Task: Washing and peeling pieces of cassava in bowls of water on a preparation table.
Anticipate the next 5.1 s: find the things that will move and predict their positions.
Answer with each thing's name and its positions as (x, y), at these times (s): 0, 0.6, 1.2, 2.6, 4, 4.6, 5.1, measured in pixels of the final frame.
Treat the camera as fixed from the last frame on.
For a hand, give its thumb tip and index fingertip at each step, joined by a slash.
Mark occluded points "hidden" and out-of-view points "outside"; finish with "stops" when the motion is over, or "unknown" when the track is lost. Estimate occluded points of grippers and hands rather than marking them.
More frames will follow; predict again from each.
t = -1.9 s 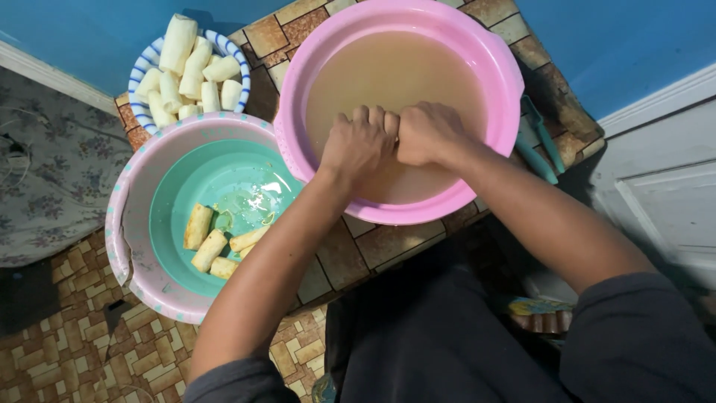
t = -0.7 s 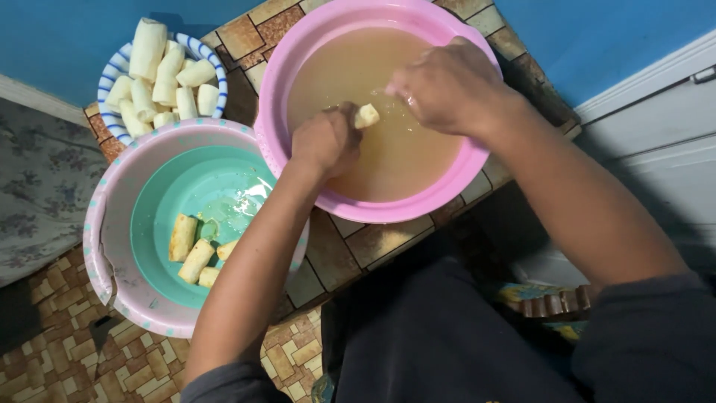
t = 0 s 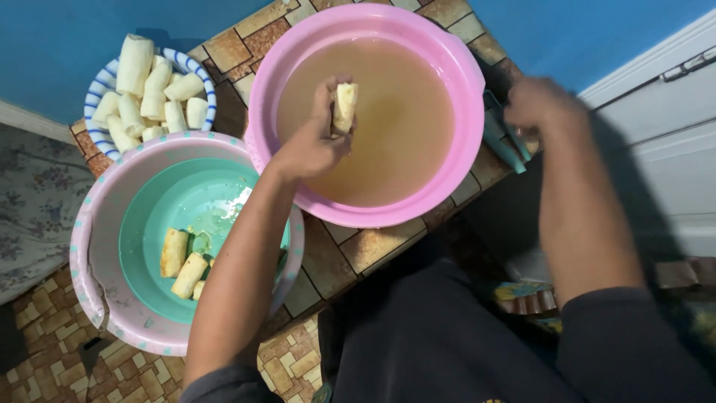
short pale cassava piece: (345, 107) (344, 136) (336, 102) (339, 116) (335, 108) (335, 111) (333, 114)
teal vegetable peeler: (505, 123) (516, 105) (350, 95) (347, 84) (334, 113) (327, 101) (325, 93)
left hand: (344, 142)/(351, 81) (343, 157)/(347, 116) (349, 133)/(332, 69) (351, 147)/(340, 91) (344, 138)/(331, 75) (344, 138)/(340, 87) (341, 141)/(344, 97)
right hand: (513, 114)/(518, 126) (520, 122)/(527, 125) (379, 107)/(375, 99) (377, 102)/(387, 102) (366, 128)/(374, 125) (372, 107)/(380, 118) (374, 101)/(384, 110)

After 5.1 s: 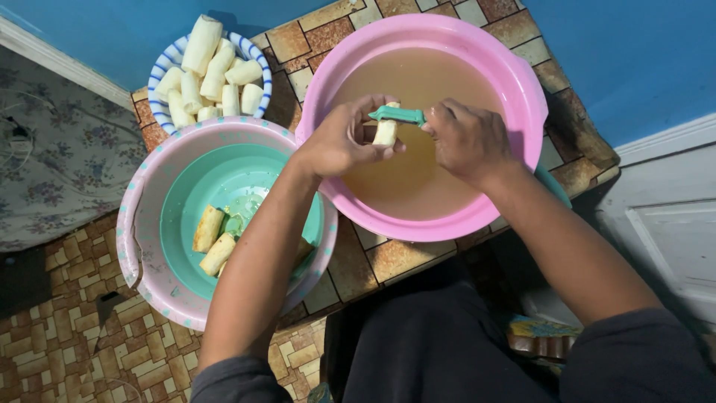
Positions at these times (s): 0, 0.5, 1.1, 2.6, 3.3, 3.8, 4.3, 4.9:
teal vegetable peeler: (413, 116) (435, 95) (434, 104) (416, 128) (416, 135) (404, 143) (407, 136) (429, 96)
left hand: (390, 153)/(401, 110) (386, 153)/(400, 101) (381, 163)/(391, 141) (391, 143)/(403, 107) (396, 161)/(403, 91) (401, 164)/(404, 93) (398, 162)/(401, 99) (400, 167)/(403, 99)
right hand: (431, 119)/(439, 129) (452, 119)/(453, 101) (437, 122)/(449, 107) (425, 138)/(414, 122) (430, 143)/(405, 116) (424, 149)/(399, 118) (426, 145)/(402, 112) (444, 114)/(433, 88)

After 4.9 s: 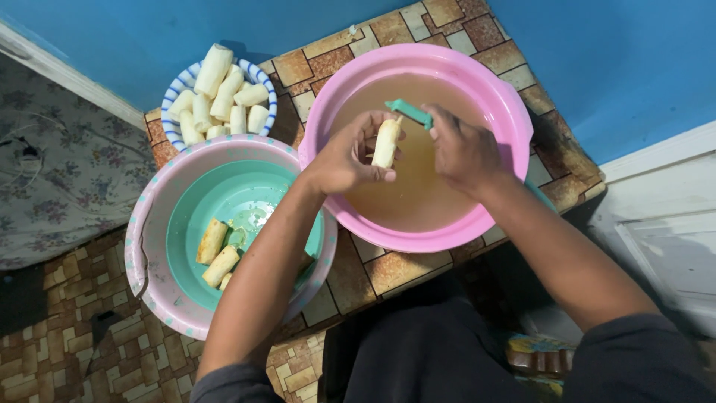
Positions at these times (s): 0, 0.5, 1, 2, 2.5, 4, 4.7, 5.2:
short pale cassava piece: (386, 144) (381, 140) (376, 137) (390, 147) (390, 151) (395, 160) (379, 148) (388, 139)
teal vegetable peeler: (421, 116) (434, 114) (415, 134) (407, 151) (414, 139) (425, 123) (426, 126) (408, 159)
left hand: (395, 180)/(398, 119) (367, 195)/(376, 156) (382, 156)/(371, 115) (391, 176)/(396, 117) (392, 181)/(399, 124) (396, 192)/(405, 141) (382, 161)/(391, 132) (398, 177)/(393, 117)
right hand: (436, 132)/(425, 109) (445, 130)/(444, 111) (427, 141)/(425, 138) (420, 154)/(429, 159) (428, 142)/(437, 148) (428, 138)/(441, 132) (430, 138)/(437, 126) (410, 167)/(422, 162)

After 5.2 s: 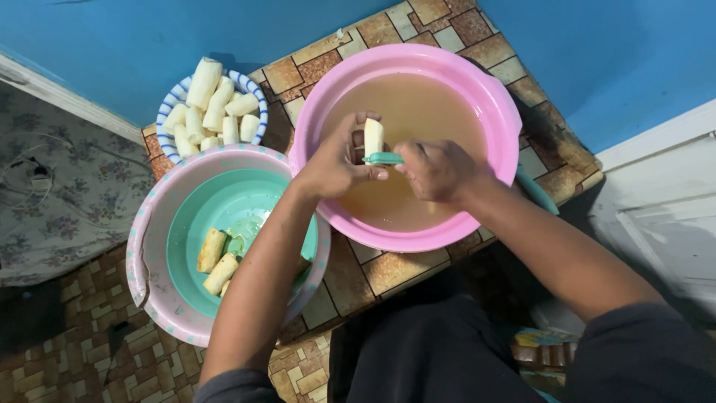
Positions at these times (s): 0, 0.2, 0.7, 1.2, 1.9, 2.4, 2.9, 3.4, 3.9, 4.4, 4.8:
short pale cassava piece: (374, 141) (375, 145) (376, 150) (376, 152) (373, 148) (371, 144) (380, 154) (381, 156) (383, 164) (374, 155) (367, 147)
teal vegetable peeler: (395, 159) (392, 164) (392, 161) (393, 157) (413, 125) (396, 156) (392, 159) (397, 150) (404, 138) (415, 121) (404, 140)
left hand: (385, 178)/(378, 118) (387, 182)/(382, 117) (386, 183)/(385, 129) (385, 185)/(384, 133) (363, 197)/(370, 155) (375, 169)/(373, 123) (384, 177)/(385, 130) (382, 179)/(382, 134) (385, 192)/(388, 140) (361, 200)/(370, 163) (368, 173)/(370, 123)
right hand: (398, 167)/(409, 162) (395, 172)/(408, 166) (395, 169)/(408, 163) (398, 163)/(408, 158) (419, 137)/(425, 126) (401, 164)/(409, 157) (396, 167)/(408, 161) (398, 156)/(413, 152) (407, 146)/(422, 142) (418, 136)/(429, 127) (404, 150)/(414, 137)

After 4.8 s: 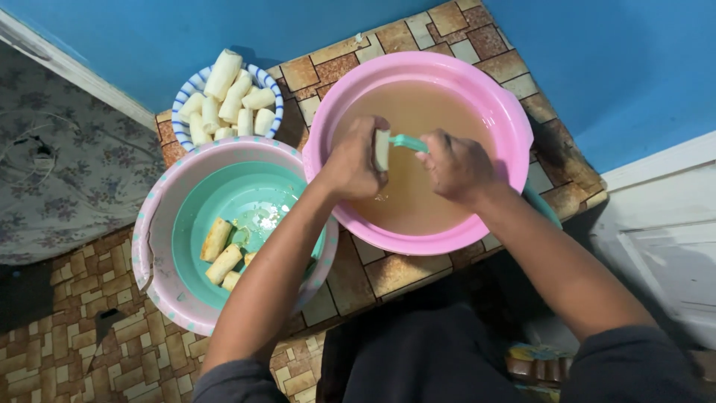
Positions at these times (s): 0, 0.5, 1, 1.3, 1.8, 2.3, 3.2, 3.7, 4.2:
short pale cassava piece: (381, 150) (394, 153) (395, 159) (398, 167) (388, 156) (379, 146) (394, 147) stops
teal vegetable peeler: (418, 146) (406, 158) (415, 144) (434, 120) (438, 137) (430, 132) (401, 165) stops
left hand: (380, 176)/(386, 127) (394, 178)/(400, 127) (396, 180)/(407, 128) (396, 190)/(407, 140) (374, 190)/(381, 151) (378, 168)/(383, 121) (393, 168)/(399, 118) (397, 175)/(403, 129) (396, 173)/(399, 125)
right hand: (418, 155)/(428, 143) (408, 165)/(422, 162) (415, 152)/(432, 149) (440, 138)/(448, 126) (454, 153)/(454, 146) (431, 140)/(440, 133) (412, 168)/(417, 171) (417, 163)/(414, 165) (415, 167)/(409, 166)

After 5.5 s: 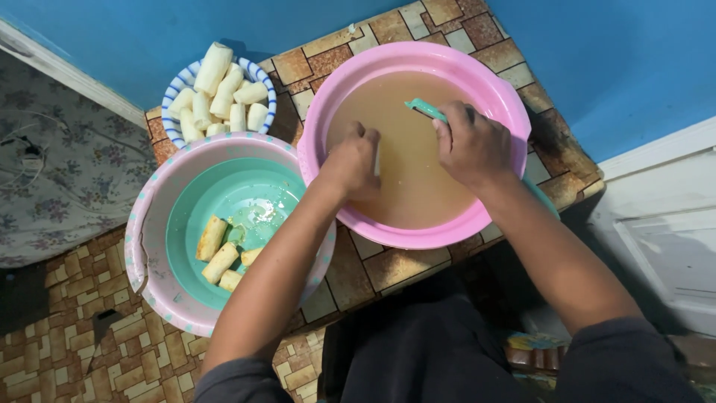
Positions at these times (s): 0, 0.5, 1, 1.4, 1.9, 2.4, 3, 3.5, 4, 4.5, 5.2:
short pale cassava piece: hidden (378, 135) (388, 135) (391, 146) (386, 153) (376, 139) (386, 142) (393, 152) (389, 151) (387, 150) (378, 130)
teal vegetable peeler: (434, 113) (423, 131) (400, 154) (408, 138) (434, 108) (435, 117) (409, 142) (412, 133) (407, 141) (411, 134) (423, 117)
left hand: (374, 187)/(374, 143) (384, 157)/(381, 106) (392, 161)/(394, 104) (396, 172)/(398, 118) (388, 183)/(393, 133) (386, 153)/(384, 139) (386, 172)/(391, 118) (393, 181)/(401, 127) (388, 178)/(400, 121) (386, 177)/(397, 124) (385, 139)/(385, 130)
right hand: (436, 122)/(444, 113) (431, 142)/(430, 129) (409, 162)/(410, 158) (423, 150)/(424, 152) (441, 121)/(442, 113) (440, 126)/(440, 115) (417, 151)/(416, 143) (422, 142)/(419, 139) (417, 149)/(415, 143) (425, 145)/(427, 138) (433, 130)/(434, 117)

